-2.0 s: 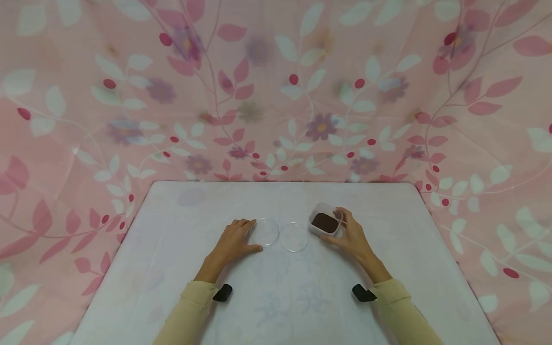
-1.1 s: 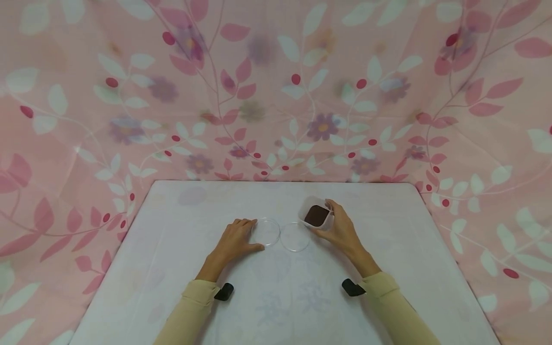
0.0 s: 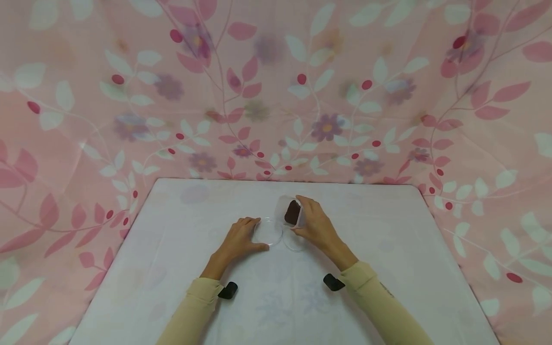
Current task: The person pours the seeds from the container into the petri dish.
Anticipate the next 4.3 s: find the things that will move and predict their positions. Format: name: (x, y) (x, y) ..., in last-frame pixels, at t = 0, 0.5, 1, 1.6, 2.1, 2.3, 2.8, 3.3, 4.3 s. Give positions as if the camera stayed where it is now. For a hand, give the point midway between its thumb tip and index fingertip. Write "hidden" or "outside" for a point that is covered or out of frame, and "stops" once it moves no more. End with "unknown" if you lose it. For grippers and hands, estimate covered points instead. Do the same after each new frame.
right hand: (293, 214) (289, 213) (285, 212) (283, 213) (281, 210) stops

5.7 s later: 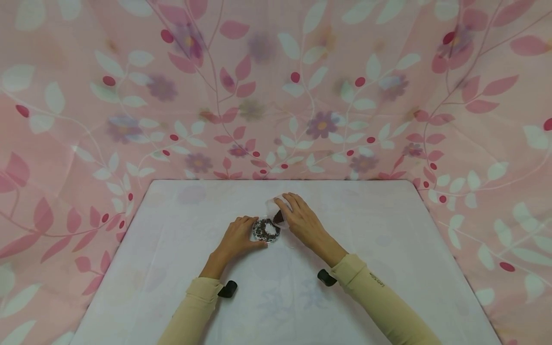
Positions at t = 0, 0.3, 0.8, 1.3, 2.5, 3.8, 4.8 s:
clear square plastic seed container: (278, 211) (278, 211) (283, 211) (291, 209) (323, 211) (337, 219) (339, 221)
right hand: (281, 205) (283, 206) (289, 211) (298, 210) (327, 211) (342, 221) (342, 222)

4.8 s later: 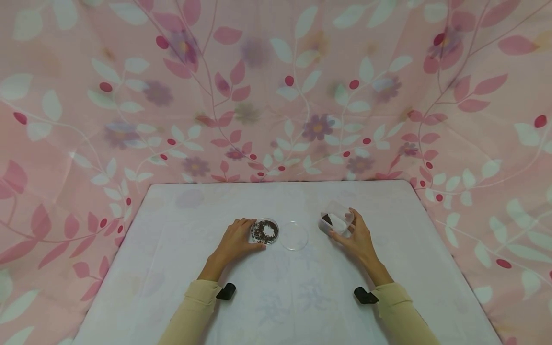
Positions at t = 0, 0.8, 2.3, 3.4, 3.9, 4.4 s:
right hand: (340, 222) (333, 218) (284, 235) (286, 235) (286, 232) (283, 228)

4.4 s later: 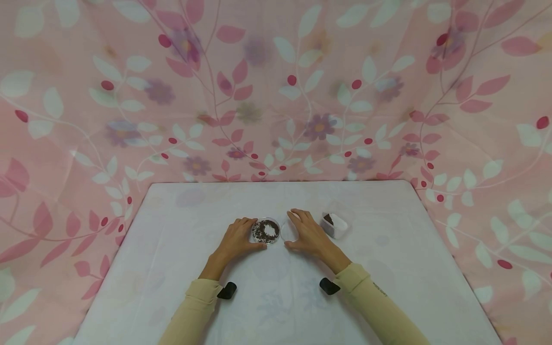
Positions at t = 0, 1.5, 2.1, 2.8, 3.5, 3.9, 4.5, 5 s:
clear round petri dish lid: (291, 227) (275, 225) (271, 226) (267, 228) (264, 229) stops
right hand: (284, 228) (269, 225) (267, 226) (260, 230) (255, 233) stops

